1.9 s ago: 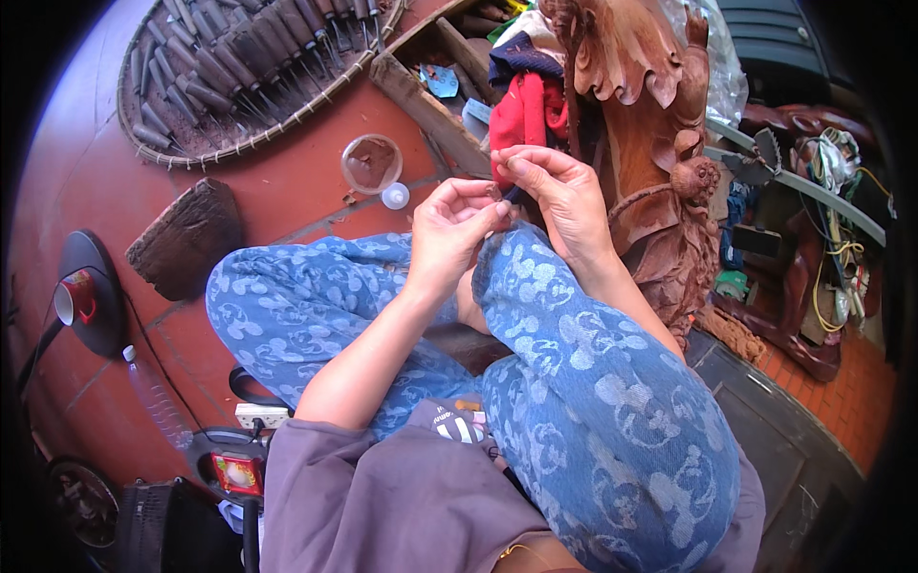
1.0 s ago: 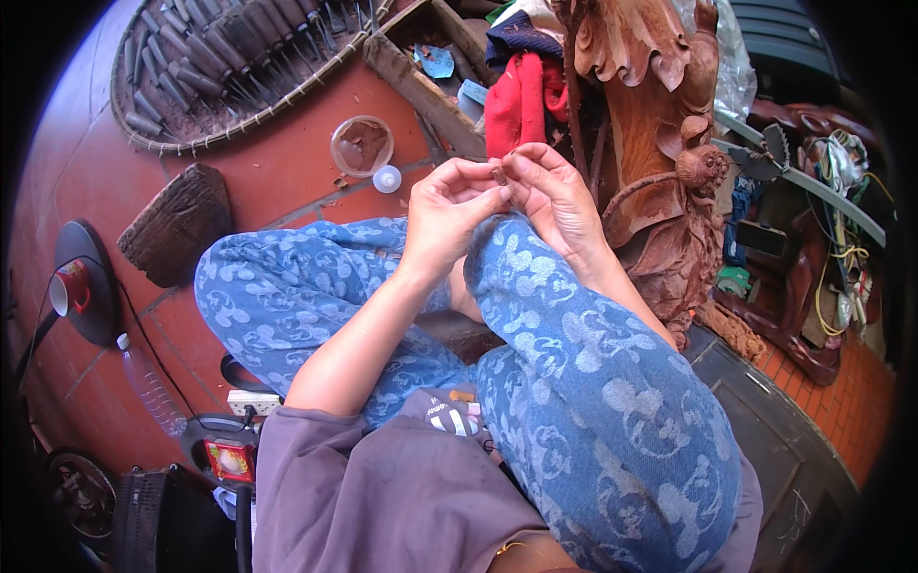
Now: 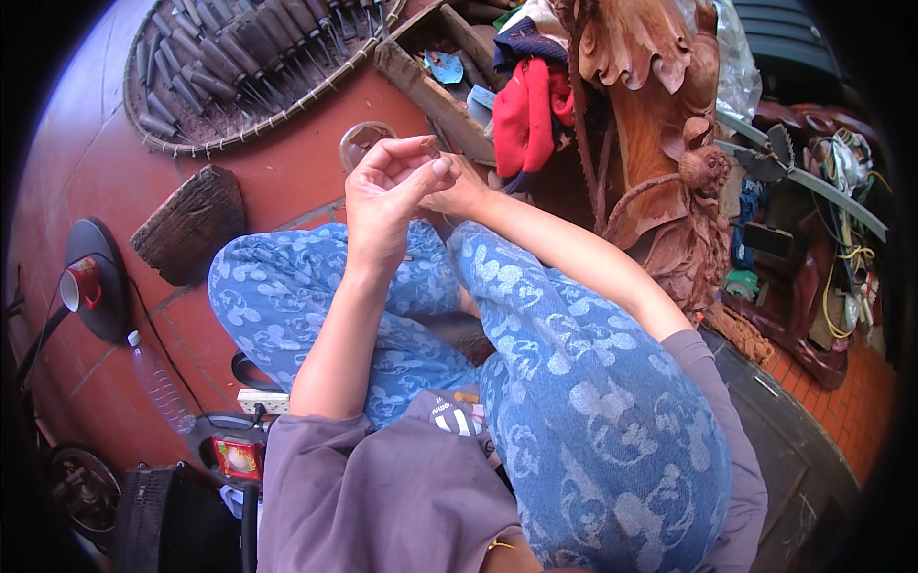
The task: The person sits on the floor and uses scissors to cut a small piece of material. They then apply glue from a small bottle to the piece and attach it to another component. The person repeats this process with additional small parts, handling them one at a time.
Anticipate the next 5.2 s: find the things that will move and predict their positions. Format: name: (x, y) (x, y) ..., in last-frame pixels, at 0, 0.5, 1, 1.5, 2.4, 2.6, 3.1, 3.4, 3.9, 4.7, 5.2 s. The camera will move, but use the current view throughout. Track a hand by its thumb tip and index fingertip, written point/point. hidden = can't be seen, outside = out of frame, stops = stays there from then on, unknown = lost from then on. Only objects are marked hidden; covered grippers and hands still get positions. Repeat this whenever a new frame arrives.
small white glue bottle: (463, 188) (504, 194) (580, 181) (579, 179) (576, 190) (577, 186) (579, 182) (582, 179) (429, 178) (414, 151) hidden
small brown wood piece: (432, 148) (425, 142) (463, 173) (485, 193) (484, 200) (485, 195) (484, 195) (484, 194) (294, 148) hidden hidden
clear plastic jar of brown powder: (366, 145) (366, 145) (366, 145) (366, 145) (366, 145) (366, 145) (366, 145) (366, 145) (366, 145) (354, 148) (476, 244)
round jar lid: (467, 201) (467, 201) (467, 201) (467, 201) (467, 201) (467, 201) (467, 201) (467, 201) (467, 201) (465, 170) (464, 150)
left hand: (441, 163)/(433, 145) (438, 170)/(430, 137) (469, 187)/(455, 152) (484, 208)/(456, 169) (480, 215)/(456, 176) (478, 211)/(456, 171) (478, 211)/(457, 171) (480, 209)/(456, 171) (294, 156)/(267, 147) (383, 162)/(333, 131) (457, 254)/(411, 182)
right hand: (401, 201)/(406, 164) (500, 222)/(487, 182) (614, 177)/(571, 175) (599, 167)/(565, 173) (582, 181)/(570, 178) (582, 174)/(569, 175) (586, 172)/(571, 169) (599, 171)/(575, 167) (428, 196)/(428, 162) (467, 222)/(444, 190) (469, 158)/(452, 131)

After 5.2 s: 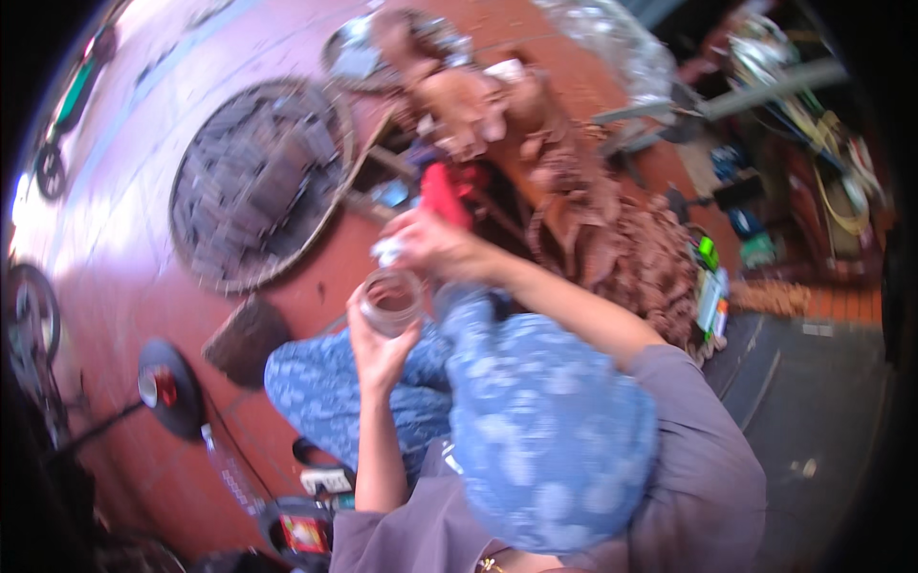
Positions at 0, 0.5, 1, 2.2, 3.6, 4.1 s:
clear plastic jar of brown powder: (390, 299) (412, 275) (493, 350) (463, 263) (686, 241) (738, 229)
round jar lid: (390, 249) (417, 258) (493, 333) (486, 264) (711, 240) (737, 223)
left hand: (422, 320)/(378, 281) (429, 284)/(394, 241) (481, 343)/(465, 273) (489, 272)/(415, 216) (573, 255)/(564, 170) (608, 230)/(605, 144)
right hand: (395, 253)/(389, 239) (412, 319)/(378, 260) (484, 352)/(432, 295) (492, 303)/(436, 231) (597, 284)/(589, 144) (641, 214)/(647, 158)

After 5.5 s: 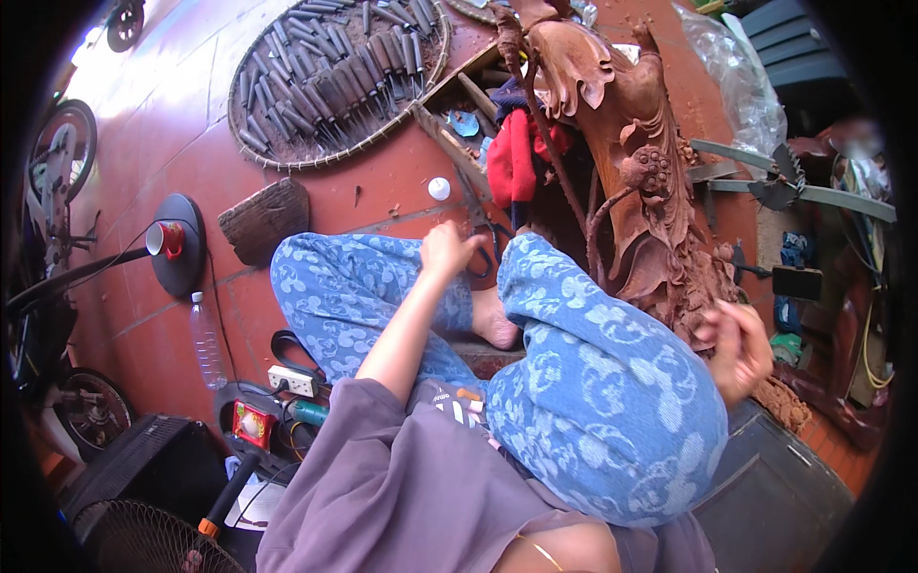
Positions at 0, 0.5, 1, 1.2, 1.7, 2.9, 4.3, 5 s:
small brown wood piece: hidden hidden hidden hidden hidden (348, 199) (492, 296) (509, 304)
blue-handled scissors: (475, 241) (472, 235) (468, 243) (465, 250) (572, 163) (696, 179) stops
left hand: (481, 243)/(456, 234) (469, 265)/(461, 252) (387, 222)/(386, 213) (348, 225)/(347, 219) (477, 187)/(451, 149) (343, 214)/(322, 203) (480, 329)/(427, 307) (485, 322)/(432, 325)
right hand: (723, 314)/(722, 302) (575, 272)/(571, 232) (484, 218)/(465, 169) (453, 254)/(449, 189) (536, 211)/(524, 131) (716, 157)/(719, 142) (525, 312)/(502, 277) (525, 324)/(510, 281)

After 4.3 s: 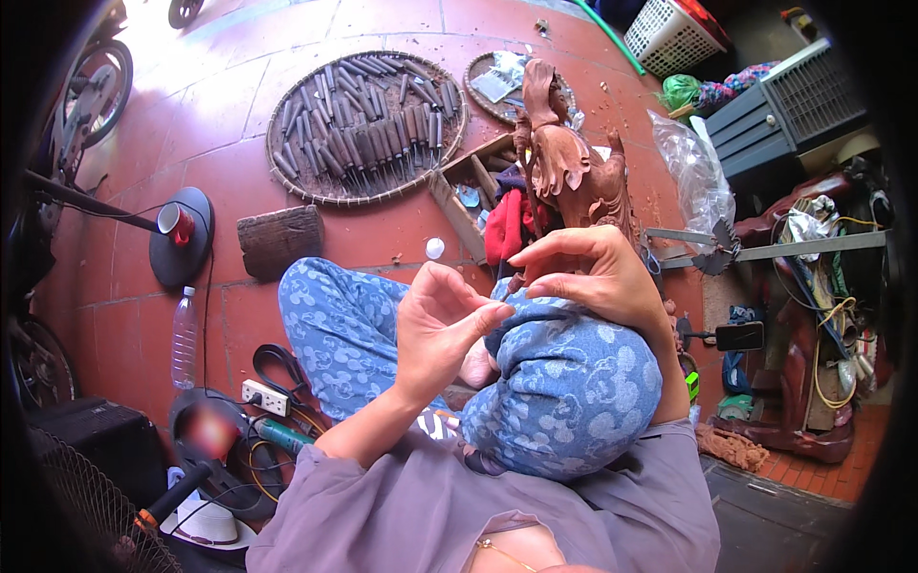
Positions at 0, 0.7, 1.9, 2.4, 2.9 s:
small white glue bottle: (435, 248) (435, 248) (429, 240) (244, 319) (252, 325)
small brown wood piece: (515, 282) (522, 293) (559, 269) (523, 247) (486, 226)
left hand: (503, 307)/(466, 290) (499, 315)/(468, 303) (437, 241)/(431, 230) (244, 315)/(225, 310) (338, 253)/(338, 210)
right hand: (536, 292)/(522, 271) (534, 302)/(526, 276) (582, 252)/(578, 258) (544, 256)/(525, 230) (506, 232)/(495, 220)

